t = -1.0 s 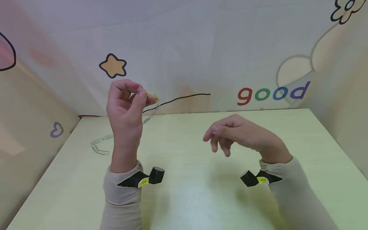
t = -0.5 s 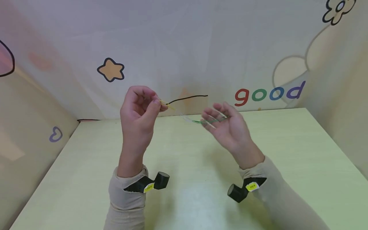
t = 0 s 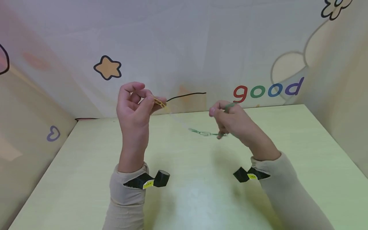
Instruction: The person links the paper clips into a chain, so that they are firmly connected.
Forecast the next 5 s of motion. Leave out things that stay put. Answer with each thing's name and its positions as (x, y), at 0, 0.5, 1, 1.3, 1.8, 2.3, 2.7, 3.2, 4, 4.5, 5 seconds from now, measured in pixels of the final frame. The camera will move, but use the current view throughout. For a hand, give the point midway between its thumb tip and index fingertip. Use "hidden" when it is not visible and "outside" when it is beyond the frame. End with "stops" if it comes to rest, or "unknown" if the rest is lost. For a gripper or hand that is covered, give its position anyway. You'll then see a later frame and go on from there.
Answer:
green, white and yellow paper clip chain: (204, 134) (204, 137) (207, 145) (207, 143) (207, 136) (212, 138) (215, 143) (209, 139) (209, 140) (210, 143) (212, 142)
left hand: (153, 94) (180, 99) (197, 107) (198, 110) (203, 117) (210, 117) (205, 112) (204, 110) (201, 106) stops
right hand: (212, 112) (207, 125) (209, 123) (207, 133) (211, 112) (219, 107) (211, 119) (211, 120) (210, 122) (214, 117) (219, 113)

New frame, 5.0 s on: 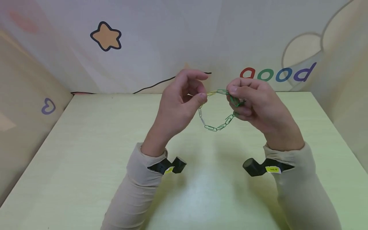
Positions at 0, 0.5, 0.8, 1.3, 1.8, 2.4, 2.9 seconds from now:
green, white and yellow paper clip chain: (219, 128) (200, 126) (196, 124) (203, 148) (201, 159) (200, 157) (199, 156)
left hand: (207, 90) (187, 109) (184, 121) (193, 132) (194, 144) (188, 142) (186, 146)
right hand: (228, 97) (210, 116) (209, 111) (212, 133) (208, 144) (212, 149) (214, 153)

